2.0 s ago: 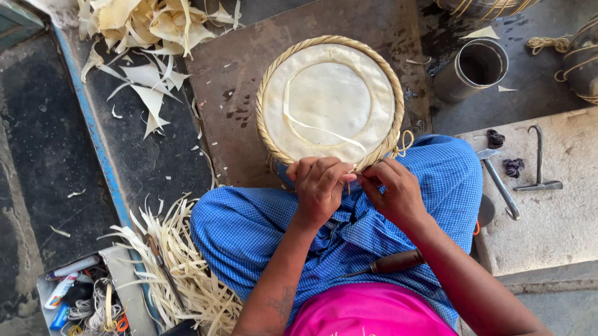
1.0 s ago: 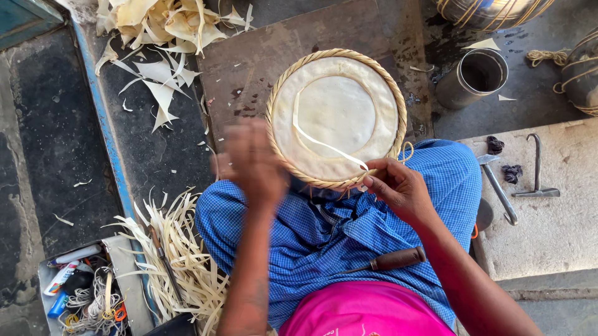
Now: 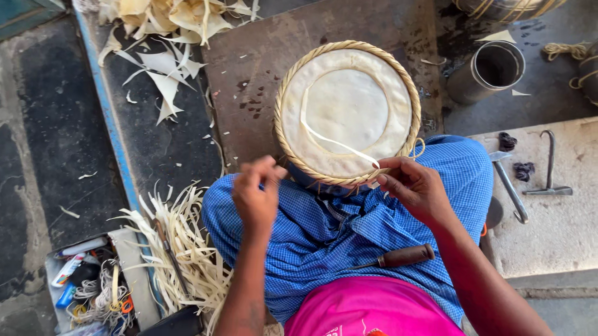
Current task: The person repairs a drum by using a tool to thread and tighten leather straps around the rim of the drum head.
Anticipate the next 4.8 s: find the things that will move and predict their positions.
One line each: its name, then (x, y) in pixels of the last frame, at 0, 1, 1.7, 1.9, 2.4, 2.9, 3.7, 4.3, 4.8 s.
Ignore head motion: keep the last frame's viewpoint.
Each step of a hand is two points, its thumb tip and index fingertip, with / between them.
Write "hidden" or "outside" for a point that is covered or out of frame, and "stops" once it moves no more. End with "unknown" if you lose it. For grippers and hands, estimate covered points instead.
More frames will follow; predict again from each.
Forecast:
tabla drum with white head and pale braided rim: (348, 113) (341, 113) (342, 100) (344, 100) (337, 114) (335, 114) stops
awl with dark wooden handle: (399, 258) (399, 258) (391, 266) (404, 230) (433, 133) (370, 120) (357, 145) (409, 215) hidden
long white leather strap: (335, 143) (331, 141) (387, 172) (387, 173) (324, 167) (318, 164) (315, 165) (315, 161) (317, 157)
left hand: (270, 166)/(267, 161) (363, 181)/(359, 174) (364, 152)/(360, 141) (367, 157)/(360, 146) (360, 186)/(350, 184) (356, 184)/(348, 180) (356, 189)/(347, 182) (357, 186)/(354, 177) (358, 186)/(354, 177)
right hand: (382, 178)/(378, 165) (375, 179)/(376, 175) (400, 274)/(394, 254) (424, 248)/(414, 228) (492, 122)/(482, 93) (440, 107)/(406, 96) (393, 155)/(387, 161) (427, 249)/(411, 212) (396, 181)/(407, 178)

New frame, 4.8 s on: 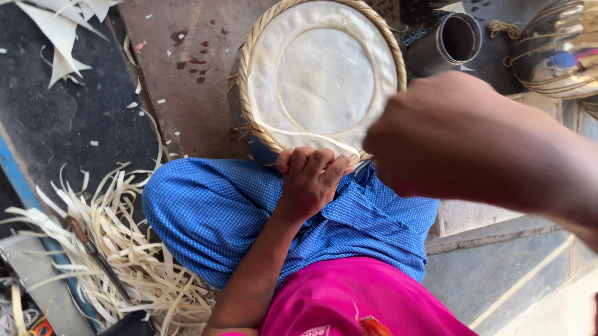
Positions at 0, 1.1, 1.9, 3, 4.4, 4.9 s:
tabla drum with white head and pale braided rim: (322, 83) (322, 79) (338, 75) (350, 72) (356, 85) (357, 92)
awl with dark wooden handle: hidden (407, 208) (380, 201) (399, 195) (399, 195) (358, 188)
long white leather strap: (304, 135) (307, 127) (314, 119) (383, 176) (382, 156) (318, 136)
left hand: (352, 168)/(350, 158) (351, 158)/(346, 154) (354, 155)/(347, 150) (353, 145)/(350, 141) (369, 180)/(367, 173) (340, 144)/(333, 142)
right hand: (411, 167)/(422, 163) (396, 219)/(401, 194) (359, 211)/(358, 174) (416, 199)/(398, 195) (390, 188)/(397, 163) (340, 203)/(346, 171)

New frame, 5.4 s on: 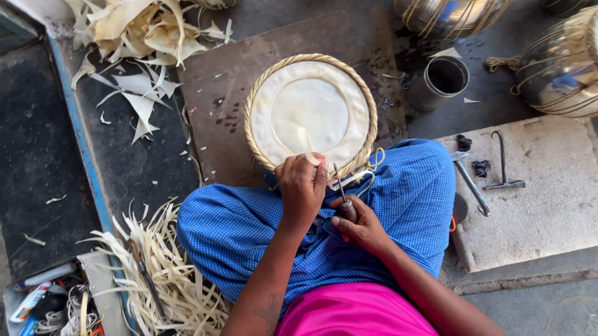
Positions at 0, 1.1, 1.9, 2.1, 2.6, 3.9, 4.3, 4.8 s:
awl with dark wooden handle: (346, 206) (350, 215) (383, 253) (383, 253) (383, 253) (383, 253) (397, 255) (461, 90)
long white leather strap: (308, 149) (317, 149) (329, 152) (331, 169) (337, 203) (326, 226) (333, 217) (333, 227)
left hand: (327, 162)/(321, 163) (339, 172)/(332, 162) (335, 182)/(337, 167) (333, 175)/(334, 173) (326, 182)/(330, 161) (329, 182)/(328, 159) (325, 179)/(323, 162) (325, 189)/(322, 178)
right hand: (333, 219)/(332, 206) (340, 214)/(338, 196) (352, 189)/(354, 186) (340, 211)/(342, 209) (337, 189)/(340, 182) (351, 203)/(353, 192) (408, 266)/(399, 248) (461, 97)/(473, 84)

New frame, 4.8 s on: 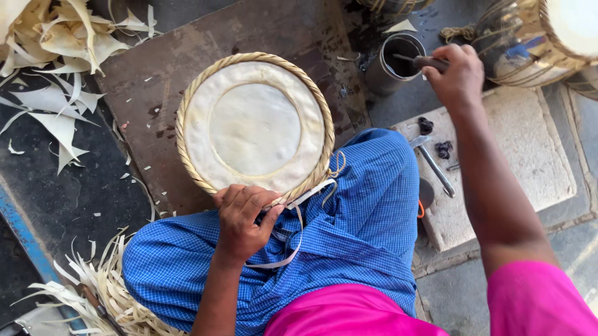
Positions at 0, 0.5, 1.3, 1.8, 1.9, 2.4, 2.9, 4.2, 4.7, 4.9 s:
tabla drum with white head and pale braided rim: (255, 131) (265, 131) (260, 131) (263, 133) (261, 129) (252, 123) (256, 114) stops
awl with dark wooden handle: (426, 63) (387, 89) (270, 165) (268, 157) (268, 156) (266, 149) (262, 141) (264, 129) stops
long white leather strap: (295, 250) (279, 247) (244, 234) (241, 234) (242, 234) (251, 255) (280, 244) (266, 235) (265, 230) (268, 228)
left hand: (282, 205)/(277, 195) (266, 192)/(265, 186) (257, 194)/(252, 181) (249, 192)/(246, 179) (247, 192)/(241, 177) (246, 189)/(239, 179) (265, 201)/(257, 205) (254, 220)/(262, 206) (277, 233)/(281, 216) (282, 230)/(284, 215)

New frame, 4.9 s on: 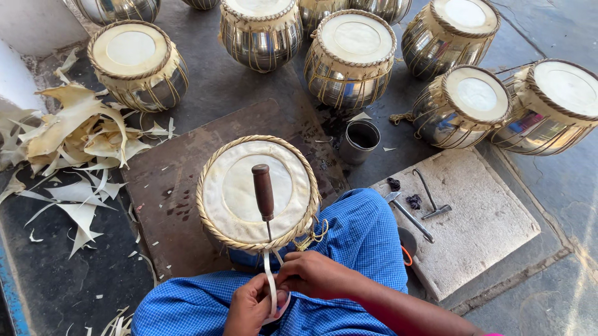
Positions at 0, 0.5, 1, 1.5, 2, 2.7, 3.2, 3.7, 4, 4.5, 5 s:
tabla drum with white head and pale braided rim: (258, 195) (258, 195) (258, 195) (258, 195) (258, 195) (258, 195) (246, 188) (254, 188) (247, 190) stops
awl with dark wooden handle: (264, 198) (264, 198) (264, 198) (264, 198) (264, 198) (254, 197) (240, 204) (301, 272) (316, 305) stops
long white leather strap: (272, 287) (266, 296) (260, 282) (266, 282) (265, 277) (267, 281) (267, 285) (272, 276) (270, 258) (270, 256) (273, 268)
left hand: (284, 292)/(284, 279) (274, 282)/(273, 278) (262, 258)/(262, 254) (264, 254)/(263, 253) (261, 252)/(261, 249) (258, 249)/(251, 251) (263, 255)/(269, 239) (266, 248)/(265, 232) (260, 252)/(259, 240) (257, 248)/(257, 241) (262, 256)/(257, 245)
right hand: (284, 291)/(281, 285) (284, 275)/(289, 271) (293, 264)/(299, 264) (288, 276)/(293, 274) (287, 269)/(292, 266) (246, 165)/(236, 165) (233, 181)/(232, 163) (310, 278)/(299, 269) (290, 262)/(294, 259) (279, 260)/(284, 255) (273, 216)/(279, 216)

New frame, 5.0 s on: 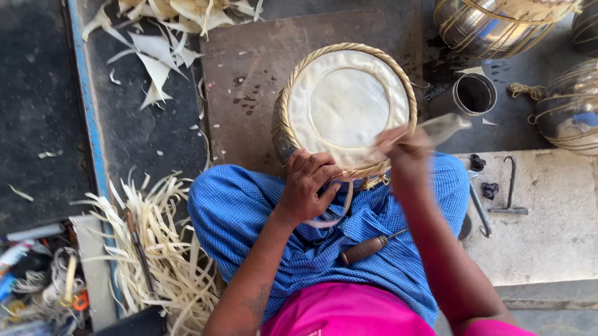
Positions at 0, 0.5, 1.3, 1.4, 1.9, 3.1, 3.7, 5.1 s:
awl with dark wooden handle: (370, 247) (370, 247) (370, 247) (370, 247) (370, 247) (497, 95) hidden hidden
long white leather strap: (348, 201) (348, 189) (354, 200) (338, 210) (353, 198) (361, 206) (351, 197) (340, 194)
left hand: (340, 184)/(340, 171) (346, 177)/(339, 170) (346, 181)/(343, 173) (346, 182)/(344, 172) (344, 183)/(341, 176) (362, 171)/(356, 170) (354, 169)/(350, 165) (345, 165)/(342, 162)
right hand: (370, 149)/(375, 150) (350, 168)/(352, 159) (371, 178)/(379, 175) (357, 194)/(364, 190) (353, 204)/(356, 207) (485, 100)/(506, 86) (526, 102)/(524, 93) (365, 88)/(358, 97)

